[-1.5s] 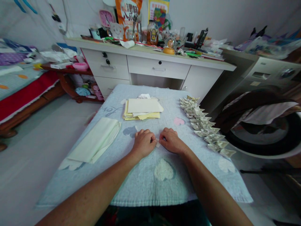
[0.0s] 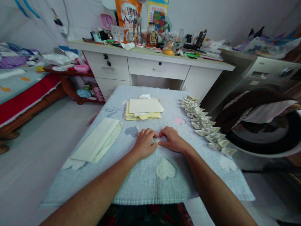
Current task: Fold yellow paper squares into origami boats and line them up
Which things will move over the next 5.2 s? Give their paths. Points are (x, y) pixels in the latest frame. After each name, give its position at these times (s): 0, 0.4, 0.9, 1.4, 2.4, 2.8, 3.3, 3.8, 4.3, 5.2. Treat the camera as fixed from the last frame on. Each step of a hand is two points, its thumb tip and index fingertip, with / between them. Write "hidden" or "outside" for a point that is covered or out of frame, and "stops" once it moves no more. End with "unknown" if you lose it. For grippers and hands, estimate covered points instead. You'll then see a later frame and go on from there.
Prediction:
left hand: (156, 144)/(157, 139) (156, 143)/(159, 135) (156, 140)/(159, 131) (157, 139)/(158, 139) (156, 141)/(158, 139) (157, 138)/(154, 141) (155, 135)/(152, 139) (157, 138)/(155, 139) (156, 136)/(154, 135) (155, 136)/(155, 137)
right hand: (159, 144)/(160, 138) (159, 144)/(158, 139) (158, 141)/(159, 139) (157, 140)/(159, 141) (159, 137)/(161, 141) (157, 140)/(160, 142) (156, 138)/(159, 141) (155, 140)/(159, 143) (155, 136)/(158, 141) (157, 136)/(159, 142)

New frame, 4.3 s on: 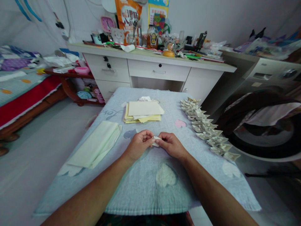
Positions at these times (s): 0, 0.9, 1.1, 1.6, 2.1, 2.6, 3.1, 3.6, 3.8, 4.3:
left hand: (156, 139)/(154, 138) (155, 140)/(154, 140) (156, 142)/(154, 142) (154, 138)/(152, 139) (155, 138)/(153, 137) (155, 139)/(154, 139) (151, 142)/(154, 143) (150, 145)/(153, 147) (151, 146)/(154, 147) (153, 148)/(154, 149)
right hand: (155, 141)/(158, 145) (157, 140)/(159, 146) (158, 140)/(159, 145) (153, 143)/(156, 142) (152, 143)/(155, 142) (156, 140)/(157, 139) (160, 143)/(156, 142) (157, 146)/(155, 145) (157, 147)/(156, 146) (157, 146)/(156, 150)

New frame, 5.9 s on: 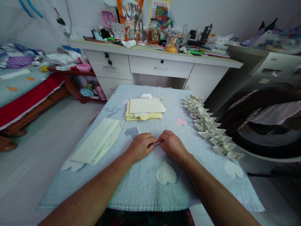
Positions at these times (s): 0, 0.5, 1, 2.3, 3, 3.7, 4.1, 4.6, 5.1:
left hand: (155, 144)/(158, 145) (155, 144)/(158, 146) (155, 143)/(158, 144) (155, 142)/(156, 142) (151, 141)/(152, 143) (151, 141)/(152, 144) (151, 141)/(151, 143) (151, 141)/(151, 143) (148, 142)/(149, 143)
right hand: (161, 142)/(160, 144) (161, 142)/(159, 145) (167, 143)/(162, 140) (157, 141)/(158, 142) stops

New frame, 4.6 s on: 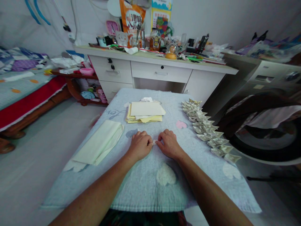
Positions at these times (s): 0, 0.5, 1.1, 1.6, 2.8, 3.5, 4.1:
left hand: (151, 143)/(151, 145) (148, 144)/(149, 145) (154, 144)/(153, 142) (154, 145)/(155, 145) (157, 139)/(155, 142) stops

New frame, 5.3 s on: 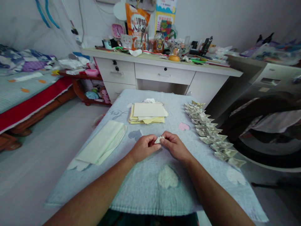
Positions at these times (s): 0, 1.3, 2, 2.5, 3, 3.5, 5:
left hand: (161, 146)/(154, 147) (160, 143)/(157, 146) (159, 141)/(154, 146) (159, 141)/(155, 146) (158, 141)/(153, 146) (158, 141)/(153, 145) (157, 140)/(156, 140)

